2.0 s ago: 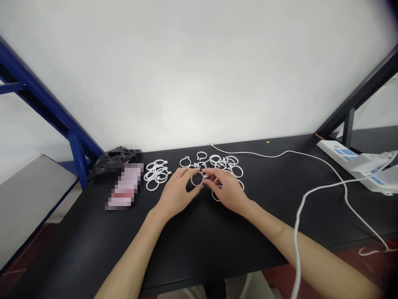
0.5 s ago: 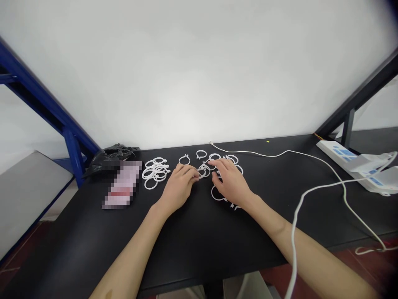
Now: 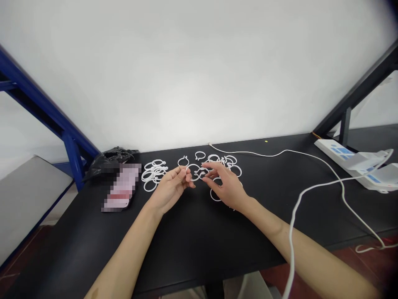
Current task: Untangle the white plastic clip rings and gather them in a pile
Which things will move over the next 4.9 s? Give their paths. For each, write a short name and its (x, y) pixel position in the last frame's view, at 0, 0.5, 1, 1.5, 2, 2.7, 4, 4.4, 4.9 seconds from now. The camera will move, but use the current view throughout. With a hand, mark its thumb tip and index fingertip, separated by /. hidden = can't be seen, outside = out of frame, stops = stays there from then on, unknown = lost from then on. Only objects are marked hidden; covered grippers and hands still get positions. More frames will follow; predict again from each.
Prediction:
white plastic clip ring: (193, 172) (202, 176) (203, 183) (201, 182) (204, 186) hidden (161, 190) stops
white plastic clip ring: hidden hidden hidden hidden (202, 173) (203, 175) (198, 176) (200, 185) (204, 187)
left hand: (188, 169)/(189, 175) (198, 174)/(200, 171) (208, 188)/(206, 174) (207, 188)/(204, 176) (212, 192)/(205, 183) (159, 179)/(156, 175) (200, 179)/(199, 169) (205, 188)/(205, 179) (207, 193)/(206, 181)
right hand: (205, 178)/(202, 167) (209, 174)/(205, 176) (209, 176)/(206, 180) (207, 176)/(203, 176) (208, 177)/(205, 183) (202, 185)/(201, 185) (204, 185)/(201, 176) (203, 181)/(202, 183) (204, 179)/(205, 184)

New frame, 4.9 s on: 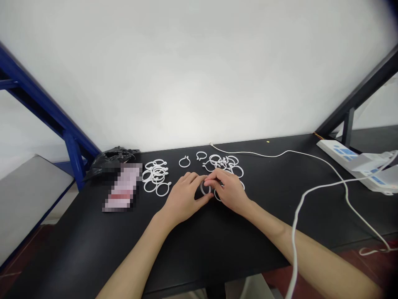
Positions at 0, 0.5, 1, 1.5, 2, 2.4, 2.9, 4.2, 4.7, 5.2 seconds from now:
white plastic clip ring: (206, 188) (185, 174) (169, 176) (170, 176) (171, 177) (171, 177) (171, 177) hidden hidden hidden
white plastic clip ring: (185, 163) (185, 163) (185, 163) (187, 167) (202, 180) (210, 180) (207, 185) (171, 177) stops
white plastic clip ring: (201, 155) (201, 155) (201, 155) (201, 155) (201, 155) (201, 155) (201, 155) (198, 168) (197, 192) (197, 191)
left hand: (209, 193)/(208, 182) (188, 177)/(186, 166) (170, 179)/(169, 169) (175, 177)/(177, 167) (202, 185)/(204, 190) (202, 183)/(208, 187) (208, 190)/(209, 194) (186, 200)/(190, 192) (193, 186)/(197, 181) (192, 189)/(197, 180)
right hand: (206, 180)/(207, 184) (206, 178)/(204, 173) (203, 180)/(202, 180) (190, 169)/(186, 171) (209, 180)/(205, 173) (216, 170)/(211, 174) (212, 179)/(208, 181) (196, 162)/(195, 161) (210, 178)/(208, 180) (200, 196)/(197, 190)

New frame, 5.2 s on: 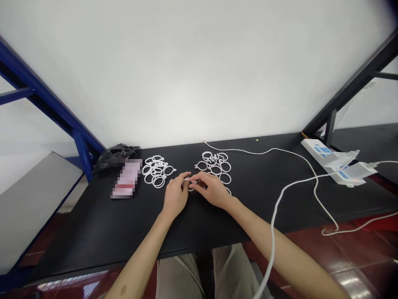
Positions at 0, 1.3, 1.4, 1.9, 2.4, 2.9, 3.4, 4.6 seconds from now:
white plastic clip ring: (189, 183) (195, 182) (195, 183) (175, 174) (168, 171) stops
white plastic clip ring: hidden hidden hidden (208, 186) (209, 186) (206, 180) (196, 182) (197, 183)
left hand: (186, 181)/(191, 174) (196, 188)/(197, 173) (197, 188)/(197, 173) (179, 176)/(176, 167) (170, 177)/(170, 167) (196, 189)/(202, 182) (197, 188)/(198, 190) (200, 190)/(199, 190)
right hand: (191, 186)/(189, 182) (198, 176)/(197, 179) (198, 176)/(197, 180) (201, 171)/(200, 169) (210, 175)/(206, 175) (206, 175)/(201, 175) (203, 171)/(200, 172) (199, 176)/(199, 181)

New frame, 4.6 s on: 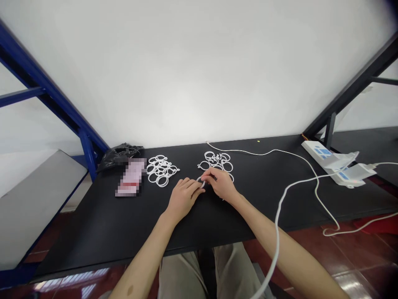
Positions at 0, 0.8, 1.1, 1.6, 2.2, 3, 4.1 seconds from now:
white plastic clip ring: (201, 182) hidden hidden (162, 181) (162, 181) (162, 181) hidden
white plastic clip ring: (205, 165) (205, 165) (204, 167) (191, 177) (197, 182) (198, 186) (172, 170)
left hand: (204, 189)/(202, 189) (161, 176)/(158, 173) (171, 175)/(169, 171) (193, 184)/(191, 171) (196, 187)/(197, 175) (201, 188)/(200, 180) (174, 174)/(171, 165)
right hand: (203, 175)/(202, 180) (202, 175)/(203, 172) (202, 177)/(199, 176) (198, 184)/(193, 185) (197, 184)/(193, 181) (199, 178)/(199, 182) (209, 173)/(212, 169)

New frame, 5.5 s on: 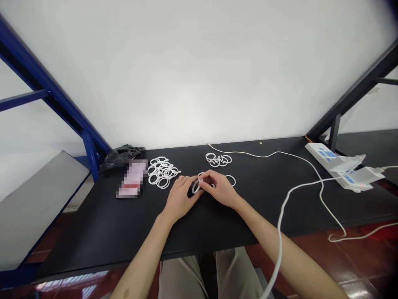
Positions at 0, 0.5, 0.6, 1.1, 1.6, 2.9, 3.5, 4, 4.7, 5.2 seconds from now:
white plastic clip ring: (196, 186) (195, 189) (195, 188) (197, 188) (200, 189) hidden (174, 183) stops
white plastic clip ring: (203, 176) (203, 176) (203, 176) (203, 176) (203, 176) (194, 180) (199, 183) (199, 183) (179, 189) (165, 194)
white plastic clip ring: hidden hidden hidden hidden hidden hidden hidden hidden (212, 182) (205, 186)
left hand: (200, 189)/(200, 179) (200, 190)/(200, 182) (200, 190)/(200, 182) (202, 192)/(201, 181) (205, 195)/(202, 182) (195, 186)/(198, 184) (203, 191)/(203, 188) (201, 190)/(202, 189) (176, 182)/(176, 179) (198, 189)/(199, 183)
right hand: (200, 183)/(199, 181) (200, 183)/(196, 184) (200, 182)/(196, 182) (199, 183)/(196, 182) (202, 181)/(201, 186) (202, 181)/(198, 180) (204, 179)/(201, 182) (203, 178)/(201, 180) (208, 181)/(216, 177) (204, 180)/(200, 181)

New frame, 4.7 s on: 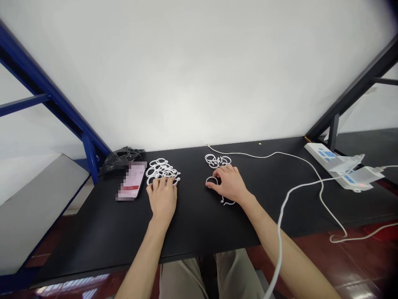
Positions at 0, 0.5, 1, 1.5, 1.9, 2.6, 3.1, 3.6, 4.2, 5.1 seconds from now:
white plastic clip ring: (178, 191) (165, 195) stops
white plastic clip ring: (211, 183) (204, 187) (203, 190) (196, 186) (201, 188) hidden hidden hidden hidden hidden
white plastic clip ring: (229, 181) (229, 181) (229, 181) (229, 181) (229, 181) (227, 181) (226, 181) (216, 184) (205, 185) (201, 183)
left hand: (175, 183)/(176, 180) (198, 190)/(198, 184) (205, 195)/(204, 195) (204, 192)/(201, 193) (204, 192)/(203, 193) (172, 188)/(172, 186) (175, 189)/(177, 186) (210, 194)/(214, 189) (209, 190)/(204, 184) (206, 188)/(207, 188)
right hand: (207, 182)/(215, 178) (203, 181)/(199, 182) (203, 181)/(198, 181) (200, 184)/(198, 182) (203, 181)/(202, 185) (219, 167)/(218, 170) (220, 179)/(220, 176) (215, 172)/(213, 172) (209, 179)/(208, 182) (205, 179)/(203, 179)

